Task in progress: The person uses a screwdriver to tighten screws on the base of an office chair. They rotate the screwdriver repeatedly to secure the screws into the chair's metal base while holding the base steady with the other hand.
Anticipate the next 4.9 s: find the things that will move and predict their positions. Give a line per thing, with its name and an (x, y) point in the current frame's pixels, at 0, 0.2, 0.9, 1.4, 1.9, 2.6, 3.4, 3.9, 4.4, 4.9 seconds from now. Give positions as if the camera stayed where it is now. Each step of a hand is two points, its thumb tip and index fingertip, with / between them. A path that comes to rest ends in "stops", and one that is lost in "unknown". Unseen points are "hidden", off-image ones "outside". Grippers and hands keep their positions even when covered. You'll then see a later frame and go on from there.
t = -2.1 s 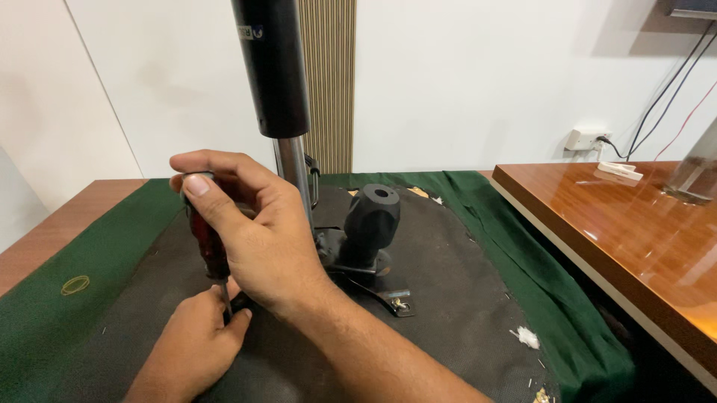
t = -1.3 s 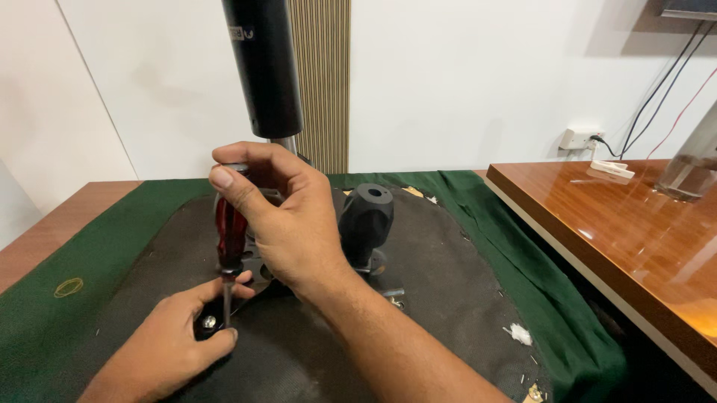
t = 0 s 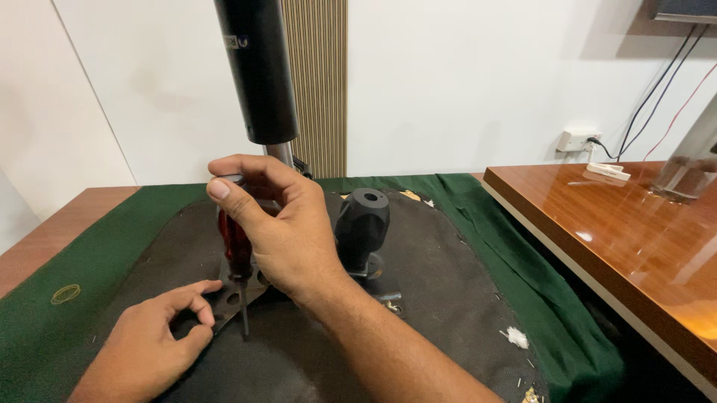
red-handled screwdriver: (237, 253) (238, 253) (239, 252) (239, 254) (244, 255) (351, 214) (428, 180) (425, 195) (424, 197) (420, 198)
left hand: (204, 334)/(196, 330) (203, 331)/(206, 311) (206, 336)/(206, 304) (199, 341)/(178, 338) (203, 311)/(197, 311) (241, 271)/(237, 251) (294, 253)/(314, 209) (318, 175)/(301, 206) (315, 183)/(299, 213) (356, 220)/(313, 192)
right hand: (213, 185)/(214, 172) (213, 185)/(214, 172) (217, 186)/(218, 173) (216, 187)/(216, 171) (219, 194)/(220, 170) (342, 168)/(364, 130) (439, 130)/(457, 110) (430, 158)/(447, 142) (427, 161)/(441, 144) (423, 157)/(436, 144)

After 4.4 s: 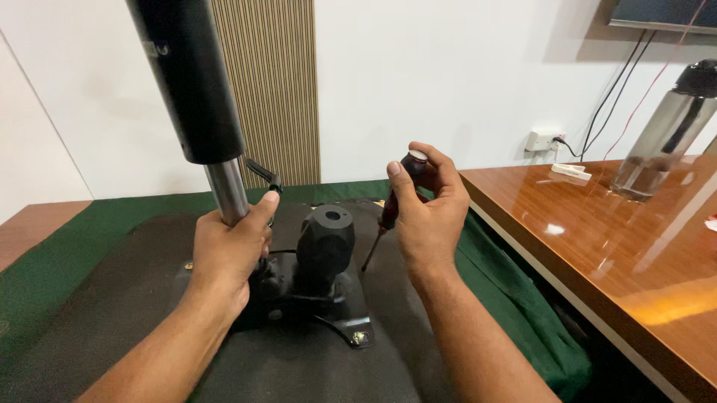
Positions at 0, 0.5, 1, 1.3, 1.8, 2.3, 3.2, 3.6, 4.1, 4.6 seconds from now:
red-handled screwdriver: (391, 209) (387, 211) (380, 211) (375, 204) (372, 205) (367, 198) (354, 187) (359, 190) (360, 194) (366, 191)
left hand: (274, 198)/(257, 231) (315, 241)/(265, 211) (313, 156)/(341, 198) (313, 165)/(342, 219) (329, 166)/(350, 222) (330, 165)/(348, 222) (343, 189)/(350, 203) (359, 179)/(352, 162) (367, 196)/(361, 189) (370, 196)/(362, 180)
right hand: (393, 171)/(408, 152) (388, 168)/(401, 152) (382, 174)/(394, 158) (380, 172)/(395, 155) (369, 174)/(383, 153) (365, 172)/(384, 138) (346, 155)/(353, 133) (361, 161)/(354, 131) (359, 156)/(366, 134) (367, 153)/(367, 136)

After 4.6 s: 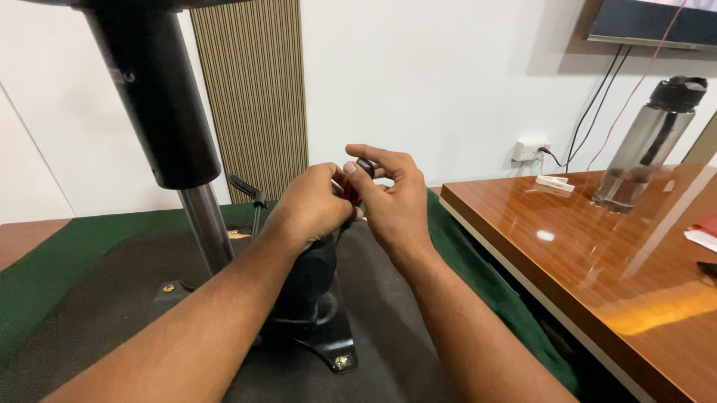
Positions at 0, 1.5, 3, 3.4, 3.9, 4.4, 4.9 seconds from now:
left hand: (353, 208)/(346, 191) (353, 215)/(345, 213) (355, 220)/(351, 216) (357, 207)/(346, 204) (350, 214)/(349, 211) (356, 216)/(349, 205) (352, 215)/(348, 204)
right hand: (349, 166)/(349, 149) (351, 166)/(348, 160) (359, 169)/(351, 151) (344, 173)/(350, 151) (359, 171)/(352, 151) (352, 171)/(363, 148) (351, 170)/(358, 160)

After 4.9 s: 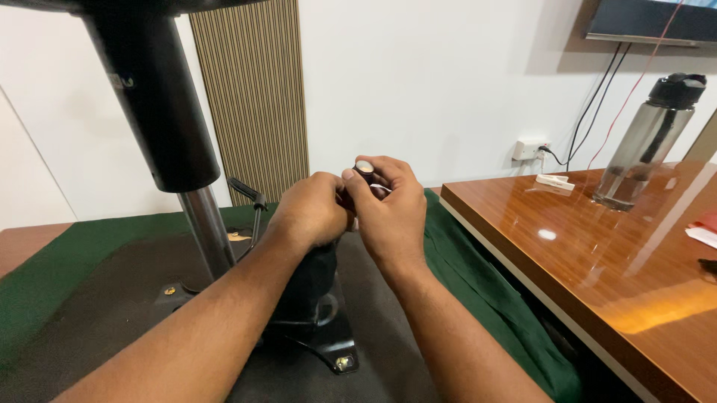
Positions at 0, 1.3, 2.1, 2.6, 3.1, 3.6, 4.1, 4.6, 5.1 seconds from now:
right hand: (351, 172)/(358, 161) (351, 172)/(360, 162) (348, 170)/(348, 161) (339, 173)/(354, 154) stops

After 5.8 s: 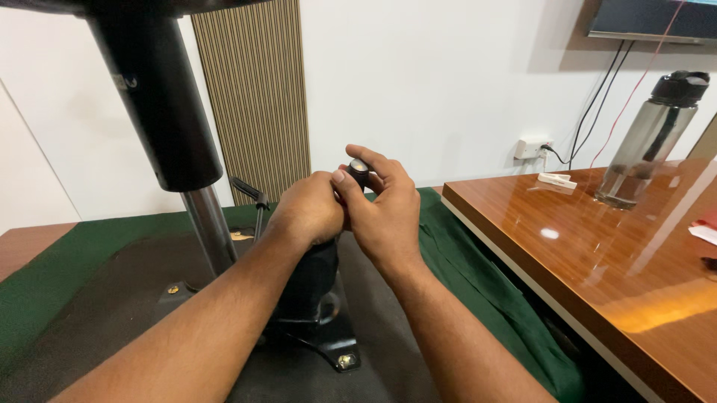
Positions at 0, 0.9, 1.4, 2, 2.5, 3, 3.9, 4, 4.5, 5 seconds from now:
left hand: (352, 209)/(342, 202) (351, 216)/(343, 209) (352, 213)/(344, 213) (351, 214)/(347, 210) (349, 213)/(347, 209) (347, 215)/(347, 218) (351, 216)/(344, 211) stops
right hand: (338, 172)/(349, 147) (340, 171)/(353, 151) (360, 171)/(349, 151) (355, 167)/(343, 143) (348, 175)/(349, 147) (341, 171)/(341, 153) (347, 176)/(342, 148) (356, 177)/(348, 148) (345, 173)/(348, 146) (342, 173)/(350, 146)

